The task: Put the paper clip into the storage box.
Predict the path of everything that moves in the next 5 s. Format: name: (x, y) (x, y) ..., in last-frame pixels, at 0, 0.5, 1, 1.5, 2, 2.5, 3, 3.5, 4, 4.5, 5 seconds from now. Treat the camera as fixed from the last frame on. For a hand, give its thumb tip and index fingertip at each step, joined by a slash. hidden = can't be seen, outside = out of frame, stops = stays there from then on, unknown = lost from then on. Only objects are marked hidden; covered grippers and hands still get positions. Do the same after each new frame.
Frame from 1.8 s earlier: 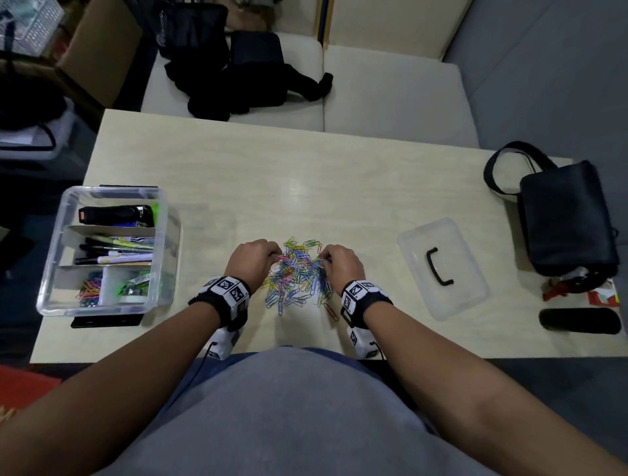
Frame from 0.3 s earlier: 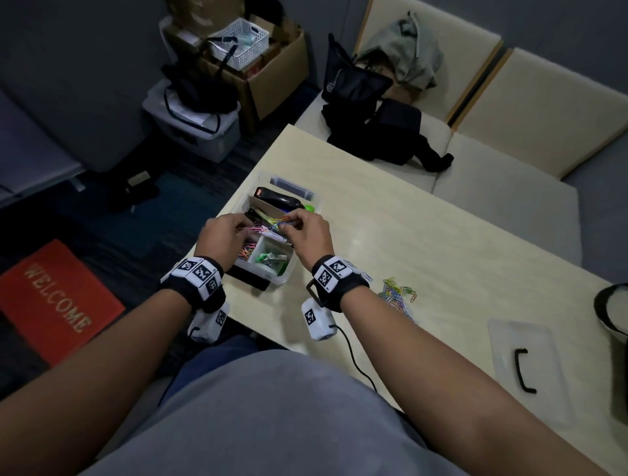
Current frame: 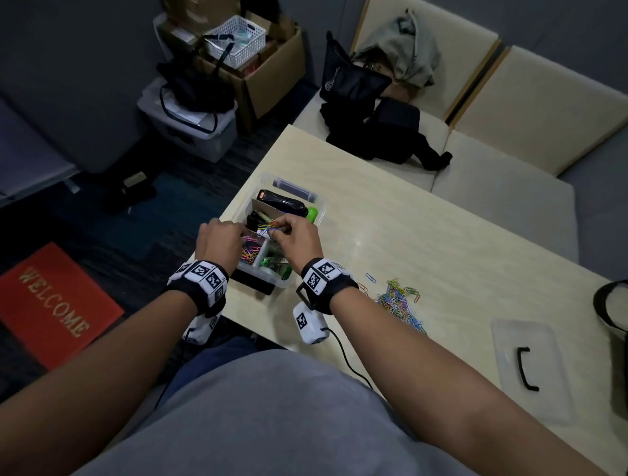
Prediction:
pile of colorful paper clips: (398, 302) (398, 302) (398, 302) (398, 302) (398, 302) (398, 302) (401, 308) (410, 312) (412, 311) (404, 308) (404, 308)
bunch of colorful paper clips: (269, 228) (255, 229) (240, 237) hidden hidden hidden hidden hidden hidden hidden hidden
bunch of colorful paper clips: hidden hidden hidden hidden hidden hidden hidden hidden hidden (397, 281) (368, 252)
bunch of colorful paper clips: hidden hidden hidden hidden hidden hidden hidden hidden hidden (426, 291) (384, 250)
left hand: (241, 236)/(244, 234) (228, 224)/(235, 214) (224, 225)/(233, 214) (239, 222)/(244, 206) (332, 233)/(334, 221) (371, 293)/(365, 266) (378, 322)/(381, 288) (389, 303)/(388, 292) (390, 289)/(389, 287) (397, 279)/(392, 280) (367, 248)/(364, 248)
right hand: (272, 231)/(272, 229) (260, 233)/(260, 232) (250, 240)/(248, 241) (272, 224)/(267, 222) (364, 250)/(361, 242) (404, 301)/(408, 283) (403, 315)/(405, 294) (413, 304)/(410, 298) (424, 297)/(419, 296) (429, 291)/(424, 292) (384, 250)/(381, 251)

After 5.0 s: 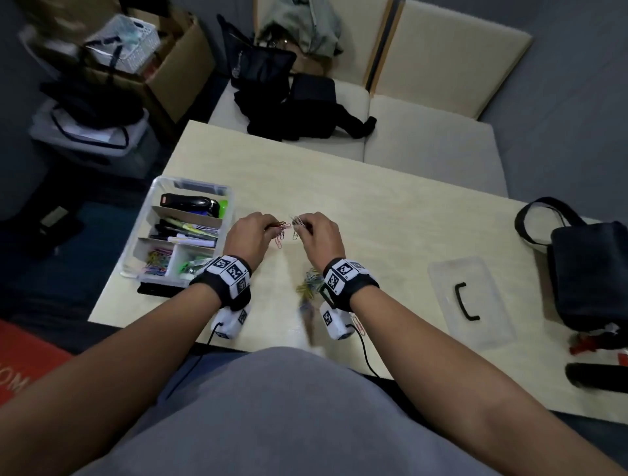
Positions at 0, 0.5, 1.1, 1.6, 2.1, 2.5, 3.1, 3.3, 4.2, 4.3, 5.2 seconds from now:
pile of colorful paper clips: (312, 286) (312, 286) (312, 286) (312, 286) (312, 286) (312, 286) (312, 286) (312, 286) (331, 275) (333, 276) (340, 280)
bunch of colorful paper clips: (281, 232) (180, 225) (160, 257) (153, 261) hidden hidden hidden hidden hidden hidden hidden
bunch of colorful paper clips: (297, 226) (210, 215) (170, 222) (156, 223) (144, 242) (145, 255) hidden hidden hidden hidden hidden
left hand: (279, 227)/(278, 229) (178, 227)/(177, 222) (157, 255)/(158, 250) (137, 245)/(142, 239) (128, 241)/(132, 223) (128, 242)/(132, 224) (185, 221)/(196, 204) (238, 224)/(247, 206) (300, 291)/(320, 246) (303, 291)/(325, 246) (326, 266)/(324, 262)
right hand: (297, 225)/(295, 227) (211, 221)/(210, 219) (169, 226)/(169, 223) (157, 228)/(157, 223) (151, 247)/(151, 248) (164, 257)/(164, 258) (223, 220)/(220, 217) (269, 235)/(267, 231) (340, 290)/(355, 260) (338, 290)/(351, 261) (352, 267)/(350, 266)

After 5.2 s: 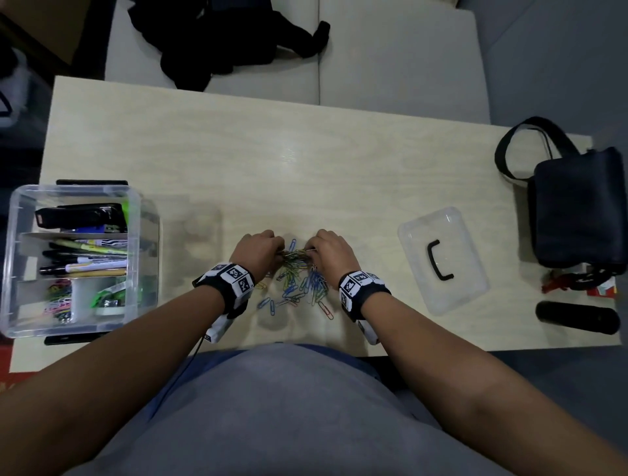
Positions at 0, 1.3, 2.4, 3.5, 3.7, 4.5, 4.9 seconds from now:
pile of colorful paper clips: (296, 275) (273, 287) stops
bunch of colorful paper clips: (285, 255) (208, 243) (50, 297) hidden hidden hidden hidden
bunch of colorful paper clips: (303, 256) (221, 230) (52, 271) (29, 306) (29, 310) hidden hidden
left hand: (281, 255)/(279, 248) (205, 246)/(206, 243) (43, 302)/(45, 294) (4, 306)/outside (5, 308)/outside (119, 269)/(118, 239) (235, 279)/(237, 238)
right hand: (312, 250)/(309, 249) (230, 234)/(229, 234) (63, 270)/(63, 270) (46, 303)/(47, 304) (43, 306)/(43, 306) (172, 260)/(161, 251) (289, 272)/(284, 258)

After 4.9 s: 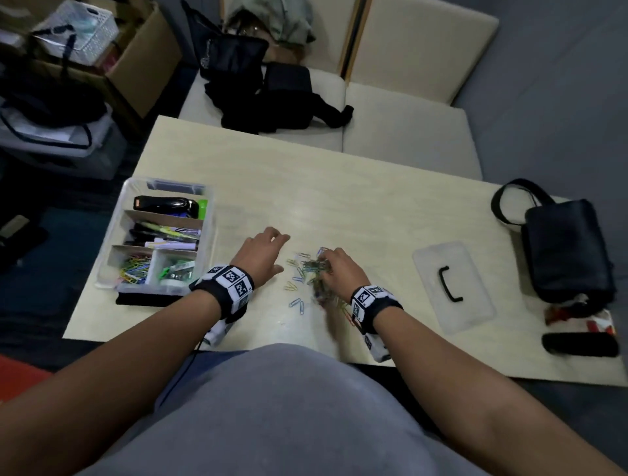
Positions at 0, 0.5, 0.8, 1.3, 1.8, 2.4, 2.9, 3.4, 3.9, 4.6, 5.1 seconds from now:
pile of colorful paper clips: (309, 275) (309, 275) (339, 273) (339, 268) (340, 269) (340, 271) (324, 270) stops
bunch of colorful paper clips: hidden hidden hidden hidden hidden hidden (318, 255) (281, 231) (189, 235) (134, 258) hidden
bunch of colorful paper clips: hidden hidden hidden hidden hidden (345, 267) (347, 258) (301, 226) (211, 225) (119, 238) (116, 249)
left hand: (281, 268)/(286, 235) (294, 314)/(291, 251) (304, 302)/(305, 262) (317, 292)/(314, 253) (318, 278)/(321, 260) (319, 260)/(319, 260) (316, 254)/(315, 253) (279, 232)/(278, 232) (188, 239)/(192, 230) (126, 267)/(125, 257) (98, 262)/(98, 246)
right hand: (324, 272)/(320, 261) (370, 317)/(374, 296) (355, 295)/(357, 286) (341, 276)/(353, 257) (341, 281)/(341, 264) (349, 269)/(346, 266) (353, 259)/(350, 257) (306, 228)/(303, 226) (211, 222)/(207, 218) (129, 239)/(126, 234) (125, 249)/(123, 247)

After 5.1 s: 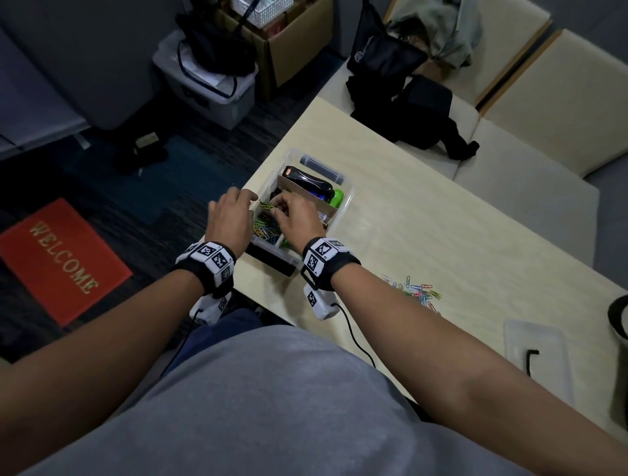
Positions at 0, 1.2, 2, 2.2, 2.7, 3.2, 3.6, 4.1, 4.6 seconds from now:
pile of colorful paper clips: (417, 293) (417, 293) (417, 293) (417, 293) (431, 307) (429, 302) (423, 305) (422, 300) (422, 300)
bunch of colorful paper clips: hidden hidden hidden hidden hidden hidden hidden (441, 304) (451, 295)
left hand: (248, 212)/(252, 198) (328, 212)/(339, 195) (398, 288)/(407, 258) (388, 305)/(402, 264) (384, 312)/(398, 276) (403, 292)/(406, 286) (403, 291)/(405, 288) (410, 283)/(411, 286) (421, 279)/(423, 281)
right hand: (273, 210)/(271, 207) (366, 220)/(360, 213) (431, 299)/(432, 287) (434, 317)/(438, 302) (436, 319)/(444, 314) (418, 314)/(426, 296) (431, 307)/(428, 301) (443, 304)/(440, 303) (454, 299)/(454, 298)

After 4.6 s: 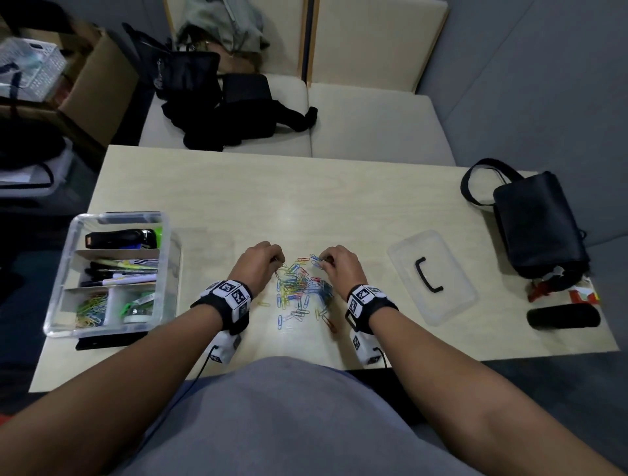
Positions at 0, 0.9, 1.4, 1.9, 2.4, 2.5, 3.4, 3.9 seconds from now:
bunch of colorful paper clips: (280, 263) (147, 274) (76, 312) (76, 316) hidden hidden hidden hidden
bunch of colorful paper clips: (317, 260) (167, 252) (107, 274) (87, 280) (73, 298) (74, 300) hidden hidden
left hand: (278, 264)/(281, 265) (138, 272)/(139, 270) (69, 311)/(73, 307) (52, 301)/(52, 282) (49, 304)/(50, 284) (50, 305)/(51, 285) (130, 275)/(134, 256) (245, 293)/(242, 262)
right hand: (321, 262)/(321, 262) (172, 254)/(171, 251) (113, 277)/(110, 272) (91, 282)/(92, 279) (95, 296)/(95, 295) (92, 294)/(92, 291) (178, 259)/(174, 246) (292, 278)/(286, 265)

